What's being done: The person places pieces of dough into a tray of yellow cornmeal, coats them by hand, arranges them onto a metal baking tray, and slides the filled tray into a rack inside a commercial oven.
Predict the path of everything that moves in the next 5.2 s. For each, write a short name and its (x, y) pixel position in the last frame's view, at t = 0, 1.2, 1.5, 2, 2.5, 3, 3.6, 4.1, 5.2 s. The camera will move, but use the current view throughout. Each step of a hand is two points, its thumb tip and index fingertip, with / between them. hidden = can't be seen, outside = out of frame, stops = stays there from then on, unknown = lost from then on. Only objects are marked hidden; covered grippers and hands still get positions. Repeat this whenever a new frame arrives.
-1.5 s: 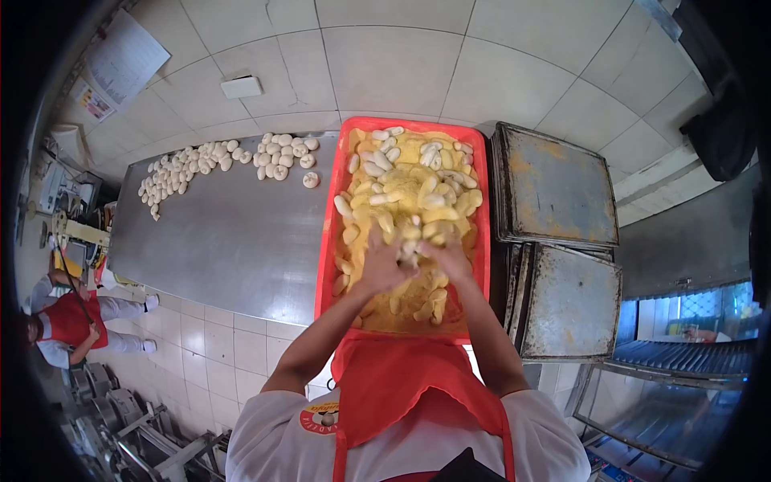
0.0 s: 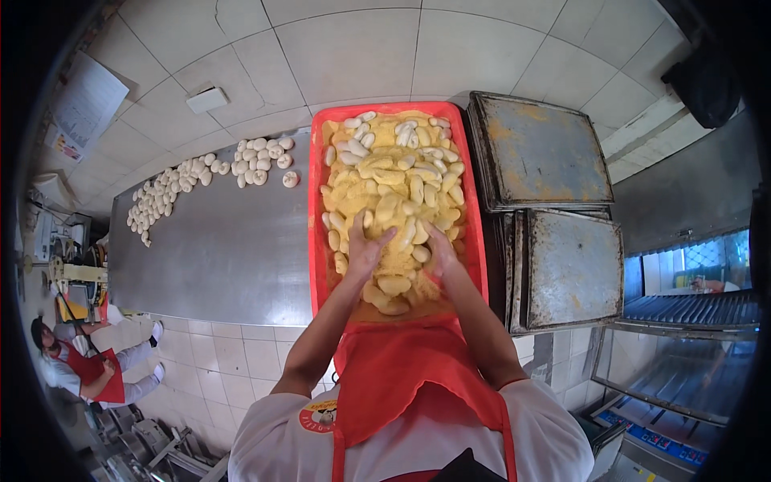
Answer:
handful of coated dough pieces: hidden (358, 250) (363, 248) (366, 257) (364, 252) (537, 302) (589, 294) (570, 301) (566, 300)
handful of coated dough pieces: hidden (404, 252) (411, 260) (419, 264) (400, 258) (564, 298) (603, 291) (611, 288) (605, 294)
left hand: (397, 229)/(377, 209) (358, 256)/(354, 245) (359, 241)/(361, 233) (363, 257)/(367, 244) (367, 249)/(364, 237) (542, 301)/(541, 293) (603, 277)/(594, 275) (569, 302)/(576, 297) (376, 275)/(378, 264)
right hand: (426, 219)/(412, 218) (405, 257)/(397, 239) (418, 266)/(411, 253) (421, 271)/(415, 253) (388, 269)/(399, 251) (561, 296)/(564, 296) (598, 291)/(600, 288) (606, 293)/(609, 285) (430, 247)/(423, 242)

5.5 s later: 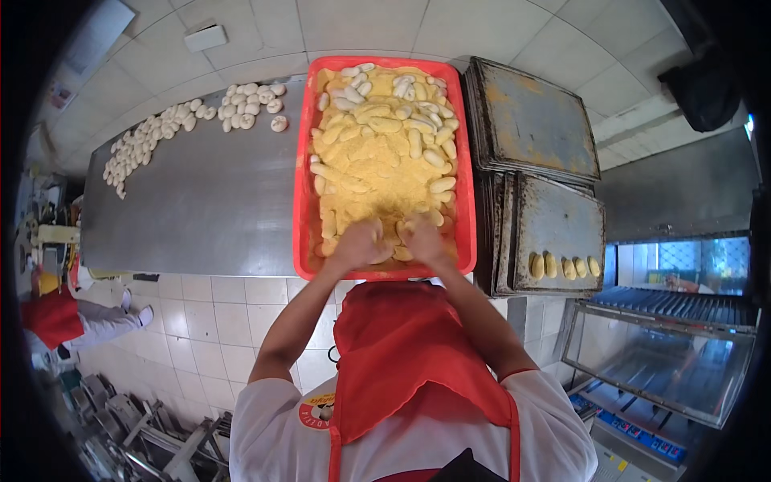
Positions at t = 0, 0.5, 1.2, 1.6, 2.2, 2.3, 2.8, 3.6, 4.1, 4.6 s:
handful of coated dough pieces: (376, 229) (399, 221) (538, 225) (574, 231) (554, 233) (562, 232) (551, 228) (551, 228) (551, 228) hidden
handful of coated dough pieces: (406, 229) (418, 244) (563, 225) (603, 232) (575, 233) (581, 232) (587, 235) (587, 235) (587, 235) hidden
handful of coated dough pieces: hidden hidden hidden hidden hidden hidden (378, 234) (397, 242) (493, 201) (542, 200)
handful of coated dough pieces: hidden hidden hidden hidden hidden hidden (403, 228) (413, 237) (523, 211) (563, 198)
left hand: (378, 240)/(371, 235) (402, 220)/(401, 211) (534, 225)/(535, 216) (576, 227)/(580, 216) (554, 240)/(560, 228) (557, 241)/(562, 226) (382, 239)/(380, 227) (397, 250)/(394, 240) (498, 200)/(491, 195) (537, 198)/(534, 188)
right hand: (403, 227)/(405, 218) (418, 254)/(422, 242) (551, 227)/(552, 218) (588, 226)/(586, 221) (569, 232)/(569, 230) (570, 227)/(569, 227) (410, 220)/(409, 214) (408, 245)/(418, 235) (509, 216)/(511, 202) (556, 202)/(559, 199)

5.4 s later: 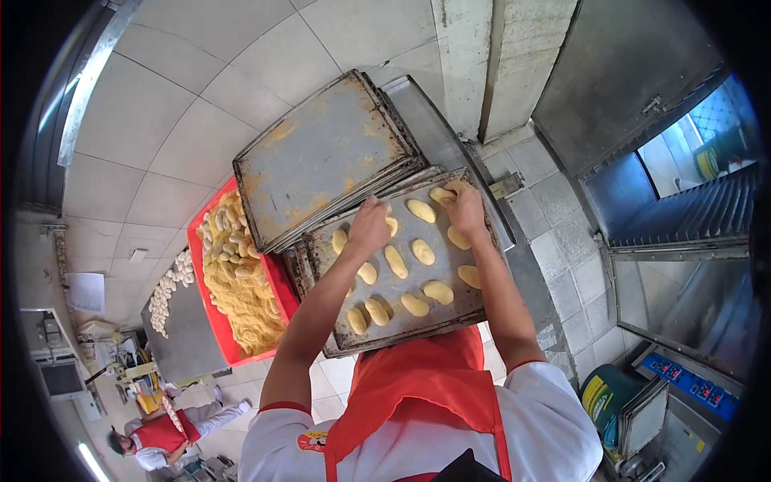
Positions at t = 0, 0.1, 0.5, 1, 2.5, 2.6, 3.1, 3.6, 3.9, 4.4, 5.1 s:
metal baking tray with dark crusted edges: (404, 259) (404, 259) (404, 260) (416, 260) (747, 193) (750, 187) (750, 186) hidden hidden hidden hidden
shiny metal baking tray: hidden hidden hidden hidden hidden hidden hidden hidden (368, 309) (368, 309) (352, 330)
handful of coated dough pieces: (389, 225) (401, 208) (361, 236) (361, 236) hidden hidden hidden hidden hidden hidden hidden
handful of coated dough pieces: (442, 195) (447, 188) (429, 210) (429, 210) hidden hidden hidden hidden hidden hidden hidden
left hand: (389, 225)/(394, 208) (408, 218)/(414, 201) (401, 247)/(405, 226) (412, 376)/(414, 363) (672, 122)/(662, 90) (674, 106)/(670, 82) (721, 192)/(726, 169) (693, 210)/(695, 197) (562, 289)/(562, 272) (299, 392)/(298, 390) (267, 366)/(269, 361)
right hand: (446, 200)/(448, 189) (448, 200)/(451, 185) (494, 223)/(499, 222) (508, 256)/(517, 253) (740, 302)/(744, 276) (744, 301)/(749, 277) (749, 307)/(748, 276) (655, 339)/(656, 327) (586, 319)/(580, 311) (405, 350)/(406, 351) (411, 303)/(416, 286)

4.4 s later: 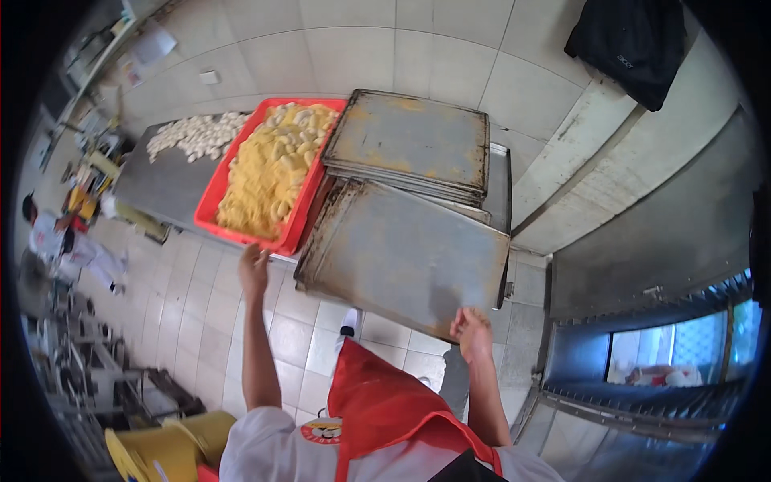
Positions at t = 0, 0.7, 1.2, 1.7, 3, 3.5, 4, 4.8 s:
shiny metal baking tray: (404, 257) (402, 246) (400, 239) stops
handful of coated dough pieces: hidden hidden hidden hidden hidden (251, 95) (212, 136) (322, 246)
handful of coated dough pieces: hidden hidden hidden hidden hidden (287, 105) (296, 176) (358, 271)
left hand: (263, 238)/(258, 237) (280, 175)/(279, 176) (305, 145)/(303, 164) (301, 141)/(291, 156) (259, 141)/(259, 126) (256, 102)/(257, 97) (218, 133)/(228, 135) (322, 259)/(329, 251)
right hand: (459, 306)/(455, 309) (484, 276)/(488, 271) (522, 257)/(508, 255) (515, 256)/(496, 248) (307, 143)/(306, 134) (285, 110)/(289, 108) (295, 183)/(307, 178) (360, 275)/(369, 277)

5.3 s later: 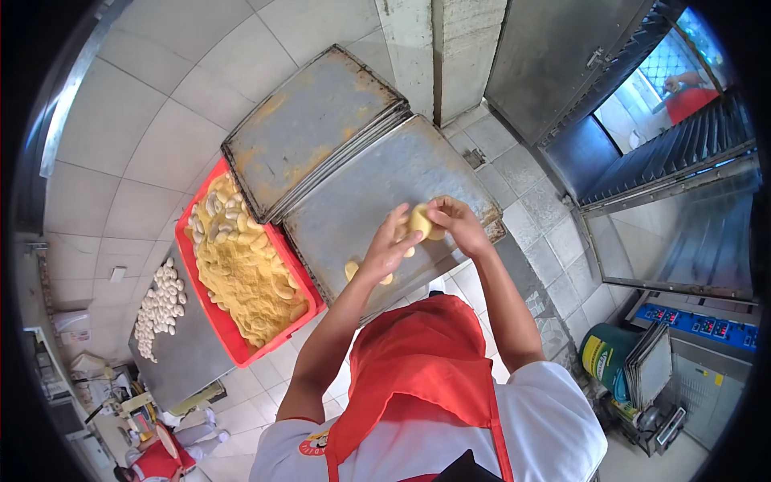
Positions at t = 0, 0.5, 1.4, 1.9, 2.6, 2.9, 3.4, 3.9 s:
handful of coated dough pieces: (410, 225) (403, 242) (376, 264) (376, 264) (376, 264) (376, 264) hidden hidden
handful of coated dough pieces: (428, 221) (457, 204) (448, 213) (448, 213) (448, 213) (448, 213) hidden hidden
handful of coated dough pieces: hidden hidden (269, 277) (254, 286) (321, 242) (362, 231) (414, 188) (349, 232)
handful of coated dough pieces: hidden hidden hidden (293, 273) (362, 217) (388, 201) (430, 170) (406, 184)
left hand: (418, 234)/(407, 213) (389, 251)/(390, 231) (273, 276)/(273, 275) (254, 284)/(258, 279) (330, 242)/(329, 228) (355, 236)/(350, 217) (416, 195)/(410, 173) (244, 221)/(223, 216)
right hand: (432, 216)/(430, 207) (451, 214)/(446, 206) (303, 279)/(302, 269) (298, 285)/(295, 275) (357, 221)/(363, 209) (389, 205)/(394, 193) (430, 169)/(433, 160) (382, 191)/(382, 175)

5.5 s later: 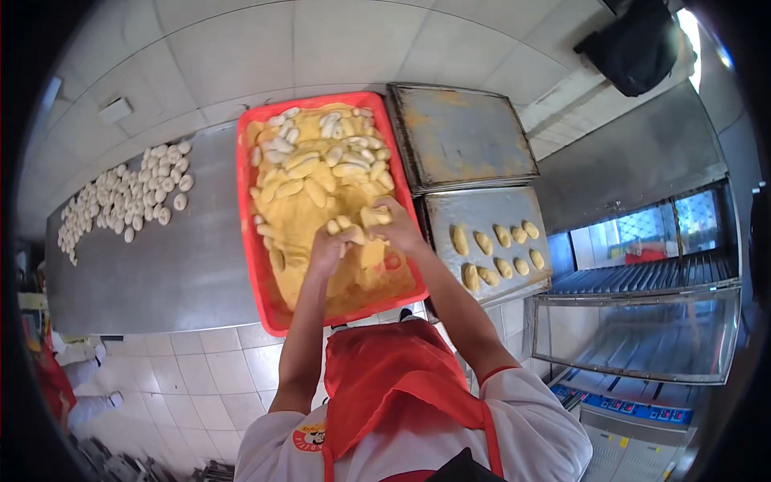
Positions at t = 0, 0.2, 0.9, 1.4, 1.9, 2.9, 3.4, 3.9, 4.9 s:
shiny metal baking tray: (489, 243) (489, 243) (489, 243) (489, 243) (489, 243) (493, 257) (521, 274) (597, 267) (678, 255)
handful of coated dough pieces: (346, 229) (424, 223) (504, 204) (500, 211) (487, 217) (487, 217) hidden hidden hidden
handful of coated dough pieces: (376, 217) (459, 212) (521, 208) (517, 205) (511, 204) (529, 224) hidden hidden hidden
left hand: (353, 230)/(352, 216) (437, 225)/(427, 211) (510, 183)/(504, 190) (500, 208)/(501, 201) (450, 217)/(448, 208) (477, 338)/(475, 330) (476, 325)/(473, 318) (577, 307)/(573, 298) (664, 250)/(664, 246)
right hand: (374, 229)/(378, 208) (451, 221)/(453, 204) (520, 202)/(518, 196) (518, 206)/(517, 202) (515, 203)/(514, 200) (544, 267)/(537, 269) (543, 293)/(537, 301) (610, 297)/(604, 294) (679, 300)/(674, 298)

